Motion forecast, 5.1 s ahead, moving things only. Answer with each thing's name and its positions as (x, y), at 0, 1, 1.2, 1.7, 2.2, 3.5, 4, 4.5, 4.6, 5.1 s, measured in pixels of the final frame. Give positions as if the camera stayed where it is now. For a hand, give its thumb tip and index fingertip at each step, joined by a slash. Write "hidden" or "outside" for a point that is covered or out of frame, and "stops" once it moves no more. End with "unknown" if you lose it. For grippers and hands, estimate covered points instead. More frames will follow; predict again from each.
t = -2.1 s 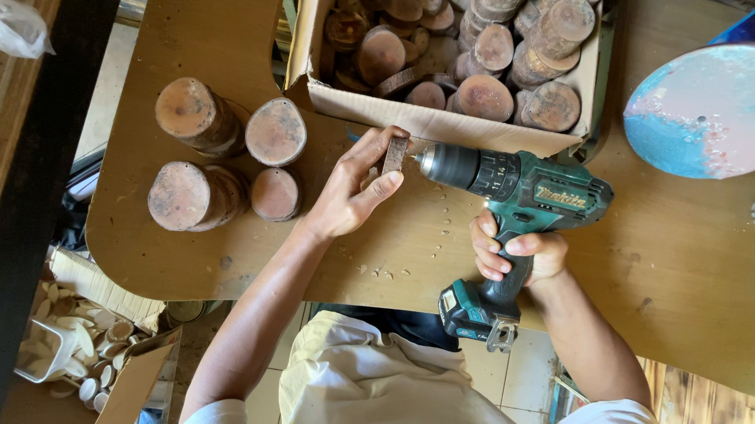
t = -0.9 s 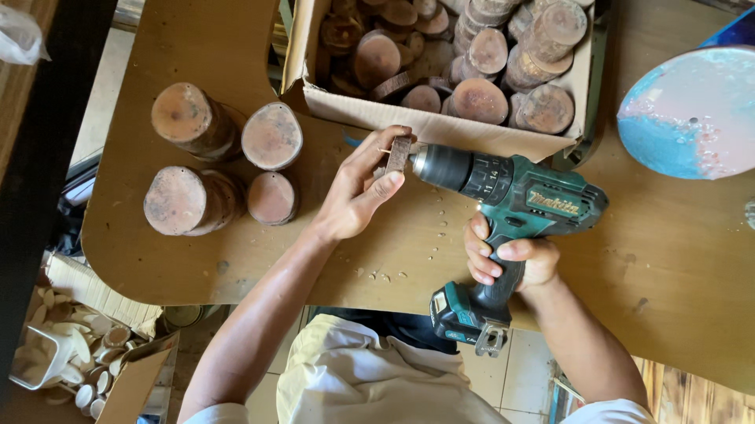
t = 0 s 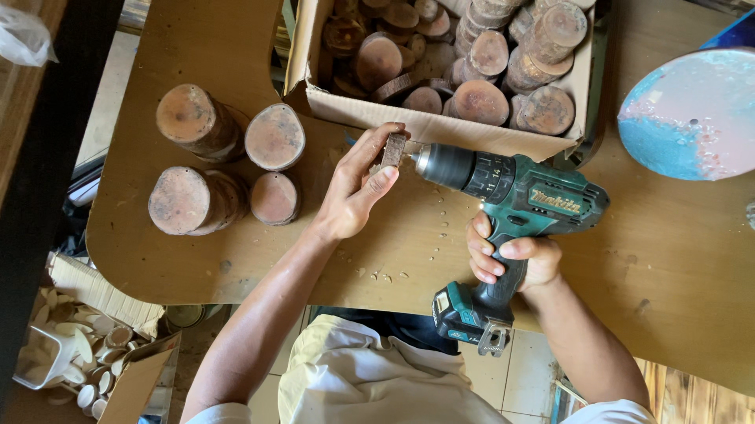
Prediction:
teal Makita cordless drill: (520, 207) (517, 208) (516, 208) (518, 207) (519, 206) (510, 193) (500, 189) (500, 187) (501, 187) (496, 183)
round wood slice: (392, 153) (399, 156) (399, 155) (392, 150) (387, 147) (384, 164) (327, 188) (278, 139) (276, 136) (272, 137)
left hand: (392, 164)/(404, 124) (404, 169)/(411, 127) (399, 165)/(408, 127) (390, 161)/(400, 123) (381, 155)/(394, 119) (400, 177)/(387, 141) (354, 217)/(300, 158) (297, 153)/(239, 117) (298, 150)/(233, 109) (337, 137)/(270, 68)
right hand: (507, 257)/(484, 234) (503, 255)/(480, 233) (504, 254)/(481, 232) (505, 255)/(482, 232) (506, 253)/(481, 230) (501, 230)/(474, 204) (493, 227)/(469, 204) (492, 222)/(471, 211) stops

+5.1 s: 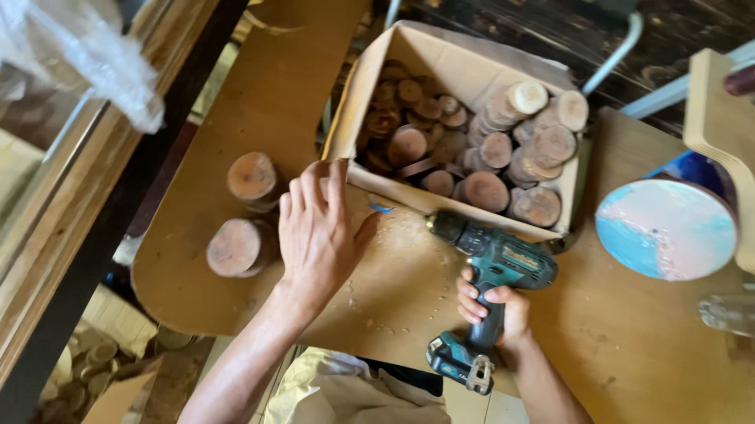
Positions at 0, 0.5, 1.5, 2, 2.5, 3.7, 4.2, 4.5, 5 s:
round wood slice: hidden hidden hidden hidden hidden (461, 223) (427, 241) (422, 255) (432, 242)
left hand: (379, 214)/(341, 161) (421, 145)/(425, 106) (421, 120)/(431, 111) (423, 124)/(452, 104) (429, 113)/(433, 110) (452, 206)/(483, 188) (415, 194)/(448, 226) (406, 194)/(448, 248) (426, 204)/(453, 234)

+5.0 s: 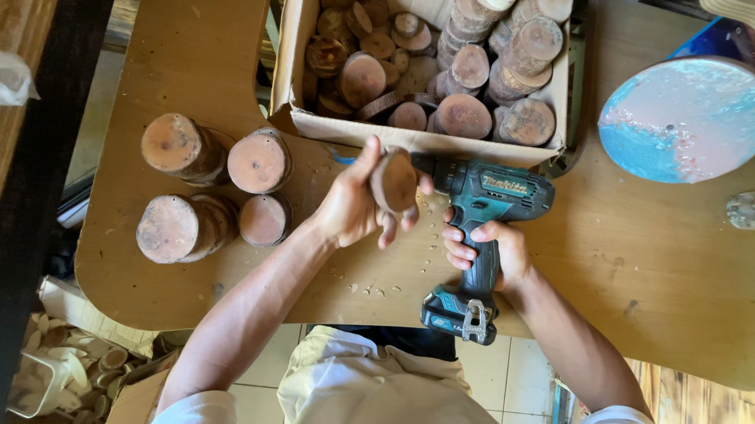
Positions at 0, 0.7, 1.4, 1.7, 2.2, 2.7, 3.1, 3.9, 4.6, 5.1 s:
teal Makita cordless drill: (483, 199) (484, 199) (524, 209) (512, 214) (509, 213) (509, 213) (505, 216) stops
round wood slice: (395, 181) (370, 161) (364, 157) (371, 163) stops
left hand: (378, 137)/(418, 168) (348, 121)/(399, 140) (345, 145)/(377, 135) (356, 146)/(388, 145) (361, 150)/(388, 146) (358, 150)/(381, 152) (351, 154)/(374, 158) (355, 159)/(378, 161) (351, 155)/(373, 154) (350, 155)/(371, 156)
right hand: (479, 242)/(446, 217) (479, 242)/(447, 216) (518, 256)/(485, 222) (507, 264)/(474, 231) (504, 261)/(471, 229) (503, 262)/(471, 230) (498, 264)/(466, 232) stops

